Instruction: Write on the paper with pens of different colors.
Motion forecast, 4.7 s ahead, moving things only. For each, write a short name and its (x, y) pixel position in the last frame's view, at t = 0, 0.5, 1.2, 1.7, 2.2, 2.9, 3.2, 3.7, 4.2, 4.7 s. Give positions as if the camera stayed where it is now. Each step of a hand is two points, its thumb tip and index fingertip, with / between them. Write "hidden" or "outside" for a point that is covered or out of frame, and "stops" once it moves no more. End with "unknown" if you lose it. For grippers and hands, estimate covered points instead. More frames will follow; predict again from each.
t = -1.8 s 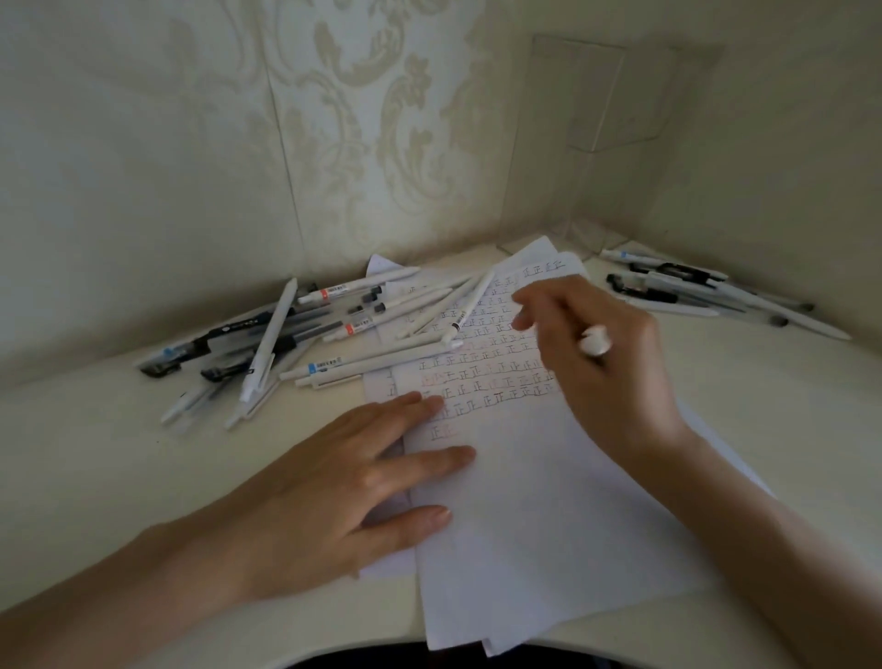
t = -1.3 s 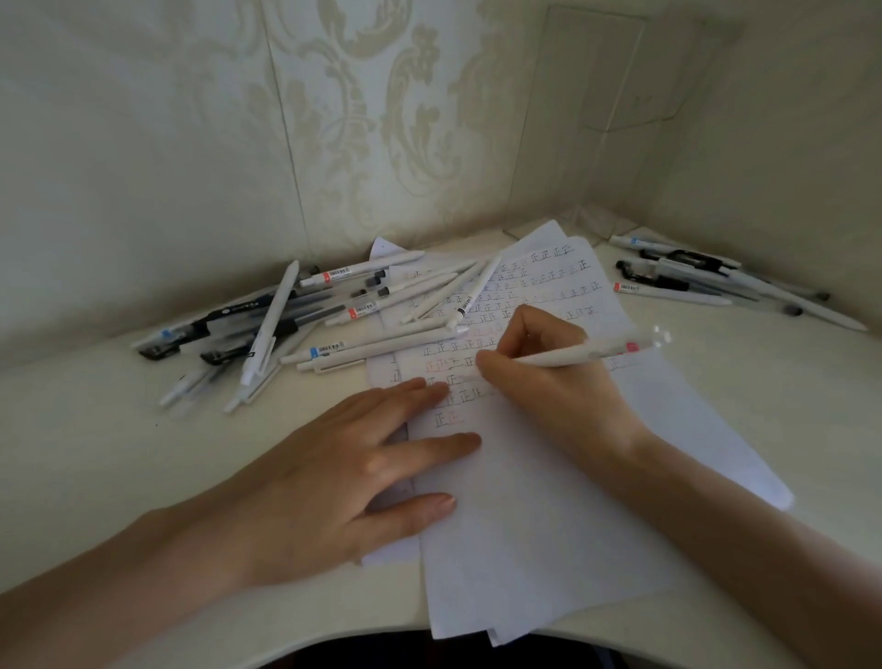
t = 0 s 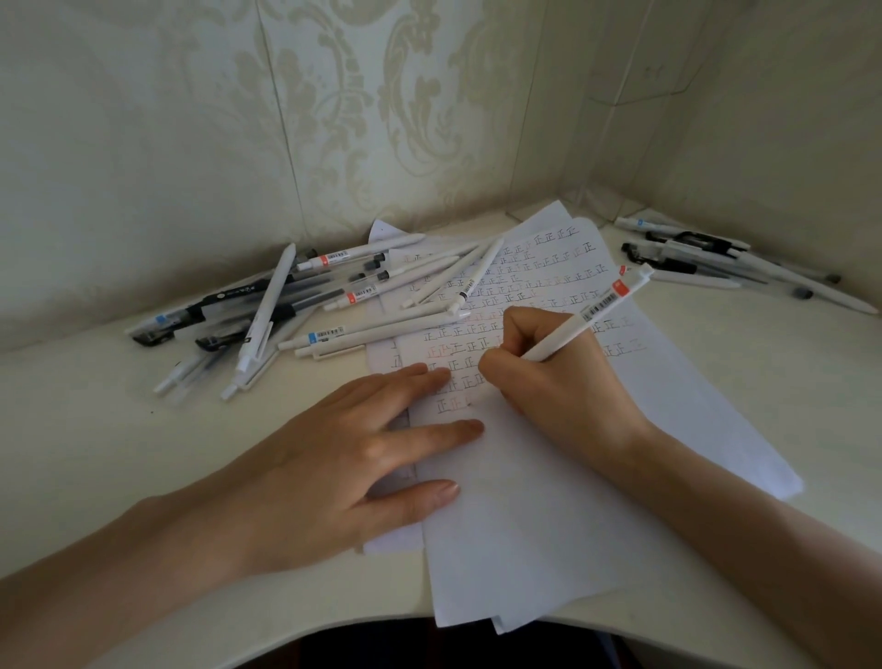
white pen with red label: (571, 328) (581, 337) (448, 394) (381, 223) (377, 252) stops
white pen with red label: (686, 279) (686, 279) (686, 279) (686, 279) (686, 279) (679, 262) (605, 286) (565, 327) (596, 314) (592, 317)
left hand: (456, 478)/(479, 417) (453, 479)/(479, 415) (448, 485)/(471, 402) (361, 282)/(382, 249) (518, 443)/(508, 366) (516, 455)/(515, 363) (517, 457)/(514, 362) (460, 505)/(477, 441) (457, 499)/(478, 439) (458, 497)/(478, 438)
right hand: (484, 360)/(522, 368) (471, 319)/(497, 335) (464, 339)/(453, 308) (510, 298)/(498, 252) (682, 276)/(650, 251) (561, 249)/(590, 276) (489, 315)/(527, 297) (475, 308)/(481, 330) (497, 351)/(543, 361) (498, 350)/(546, 356)

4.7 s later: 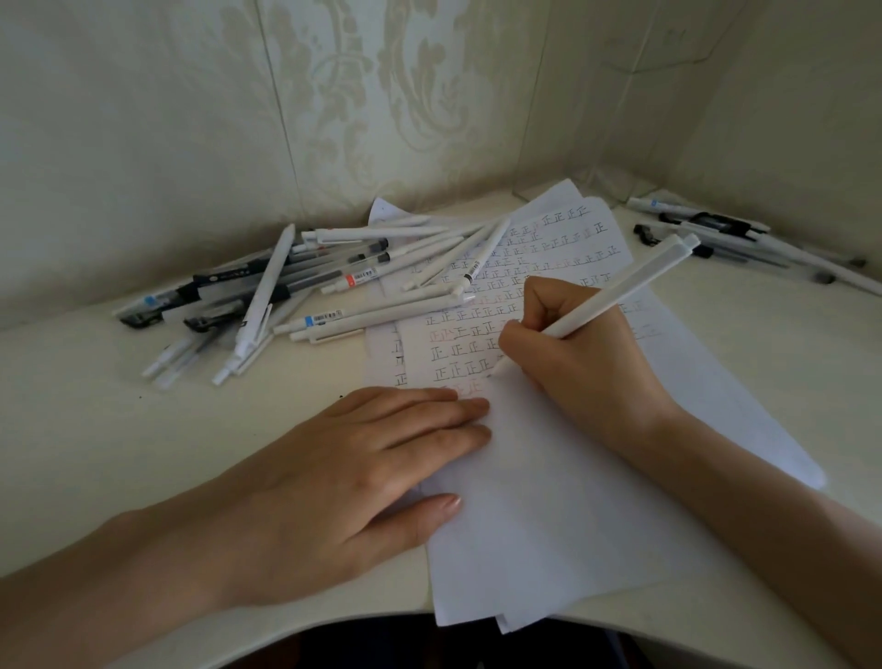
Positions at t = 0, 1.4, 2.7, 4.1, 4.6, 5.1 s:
white pen with red label: (606, 299) (609, 322) (309, 227) hidden hidden hidden
clear pen with black grip and cap: (703, 251) (703, 251) (703, 251) (677, 227) (497, 259) (535, 291)
left hand: (462, 488)/(484, 426) (461, 484)/(482, 423) (290, 278)/(302, 260) (546, 353)/(551, 307) (485, 273)/(472, 267) (507, 309)/(488, 314)
right hand: (505, 334)/(556, 340) (486, 299)/(508, 311) (519, 282)/(503, 252) (684, 228)/(676, 224) (586, 226)/(590, 217) (526, 271)/(526, 291)

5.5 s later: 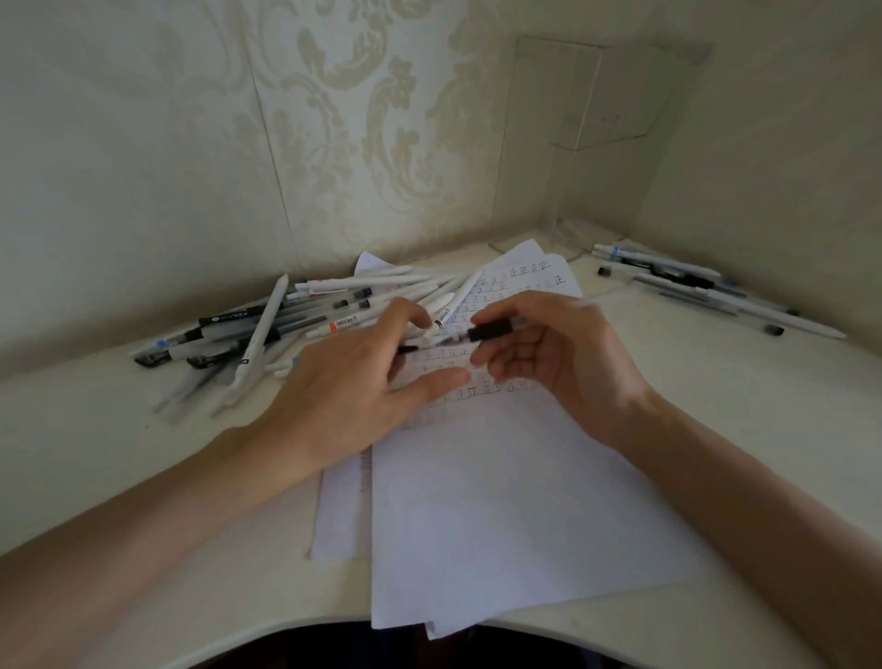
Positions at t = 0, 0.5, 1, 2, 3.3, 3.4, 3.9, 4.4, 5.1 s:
clear pen with black grip and cap: (531, 320) (536, 344) (535, 348) (542, 342) (371, 260) (347, 274) (347, 286) stops
translucent gray pen with black end: (717, 309) (717, 309) (717, 309) (717, 309) (717, 309) (717, 309) (717, 309) (703, 292) (511, 292)
left hand: (464, 371)/(435, 329) (455, 438)/(446, 380) (456, 436)/(447, 379) (429, 402)/(427, 354) (338, 278)/(331, 280) (317, 289)/(304, 291) (529, 410)/(521, 382) (518, 397)/(514, 362) (463, 321)/(459, 322)
right hand: (502, 303)/(472, 325) (480, 367)/(509, 376) (477, 369)/(510, 376) (481, 362)/(512, 371) (476, 310)/(458, 309) (488, 301)/(476, 311) (701, 293)/(684, 286) (626, 286)/(623, 284) (494, 292)/(485, 336)

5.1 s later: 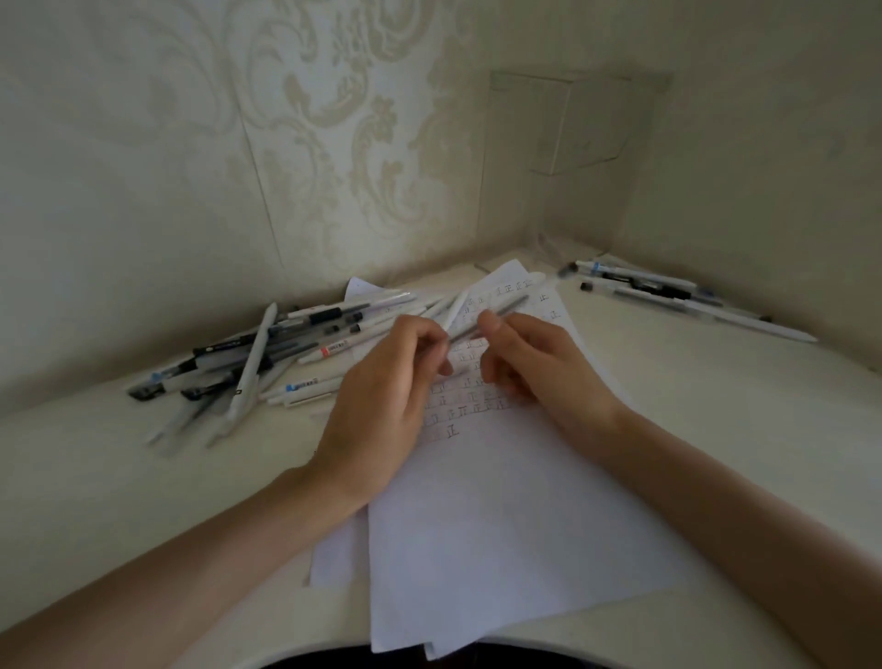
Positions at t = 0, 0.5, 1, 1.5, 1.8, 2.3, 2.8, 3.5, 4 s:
translucent gray pen with black end: (489, 321) (514, 338) (541, 326) (524, 359) (518, 363) (517, 362) (518, 365) (508, 366) (497, 372)
left hand: (450, 344)/(446, 345) (471, 371)/(455, 383) (471, 419)/(426, 348) (452, 479)/(444, 408) (449, 469)/(443, 409) (450, 466)/(441, 409) (449, 471)/(444, 407) (421, 422)/(410, 415) (423, 419)/(405, 416)
right hand: (478, 315)/(472, 356) (466, 349)/(471, 356) (493, 316)/(480, 336) (471, 385)/(499, 396) (469, 389)/(502, 395) (471, 390)/(499, 394) (466, 394)/(499, 399) (461, 350)/(482, 374) (441, 351)/(485, 381)

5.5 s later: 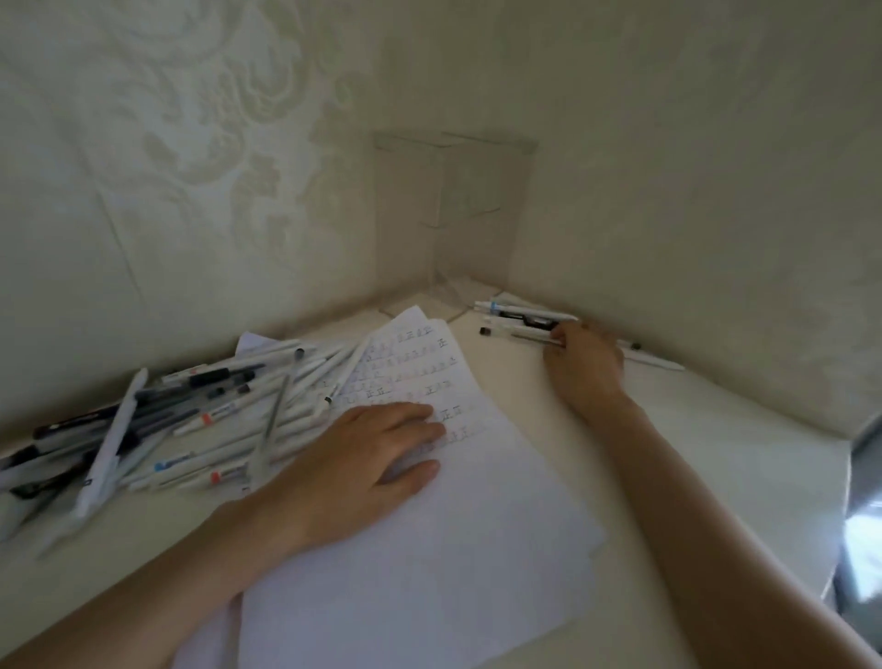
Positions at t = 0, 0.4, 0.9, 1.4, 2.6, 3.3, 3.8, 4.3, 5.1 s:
translucent gray pen with black end: (540, 339) (497, 296) (413, 375) (384, 423) (420, 410) (416, 409) (410, 426) (401, 428) outside
left hand: (439, 467)/(452, 418) (415, 417)/(407, 391) (382, 400)/(378, 413) (359, 453)/(331, 443) (375, 521)/(365, 452) (329, 450)/(321, 407) (348, 473)/(346, 460) (349, 476)/(350, 475) outside/(787, 584)
right hand: (555, 347)/(554, 336) (481, 319)/(481, 330) (389, 390)/(389, 390) (371, 415)/(367, 423) (373, 441)/(399, 446) (378, 438)/(403, 441) (326, 423)/(369, 443) (316, 425)/(366, 450) outside

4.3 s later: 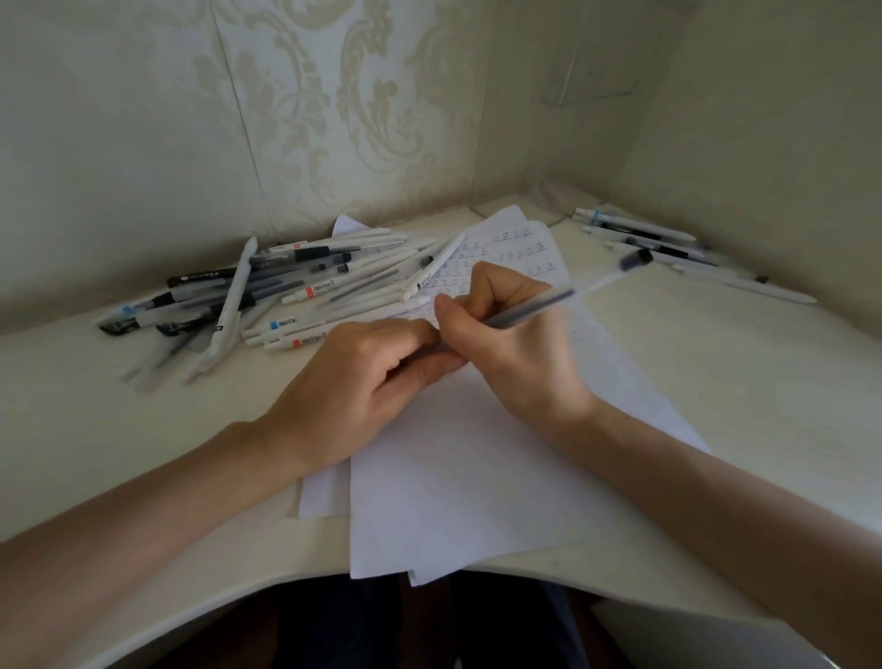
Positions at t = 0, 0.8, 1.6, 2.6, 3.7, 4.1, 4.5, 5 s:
translucent gray pen with black end: (537, 303) outside hidden hidden hidden hidden hidden hidden
white pen with red label: (755, 287) (755, 287) (755, 287) (704, 263) (593, 297) (561, 298) stops
left hand: (461, 353)/(456, 356) outside (667, 396)/(630, 337) (483, 359)/(482, 343) (495, 388)/(461, 298) (464, 393)/(464, 296) (453, 453)/(473, 415) (448, 444)/(475, 407)
right hand: (431, 300)/(485, 329) outside (728, 315)/(718, 326) (663, 229)/(663, 230) (493, 313)/(515, 322) (488, 321)/(509, 335) (479, 322)/(510, 339) (484, 326)/(514, 341)

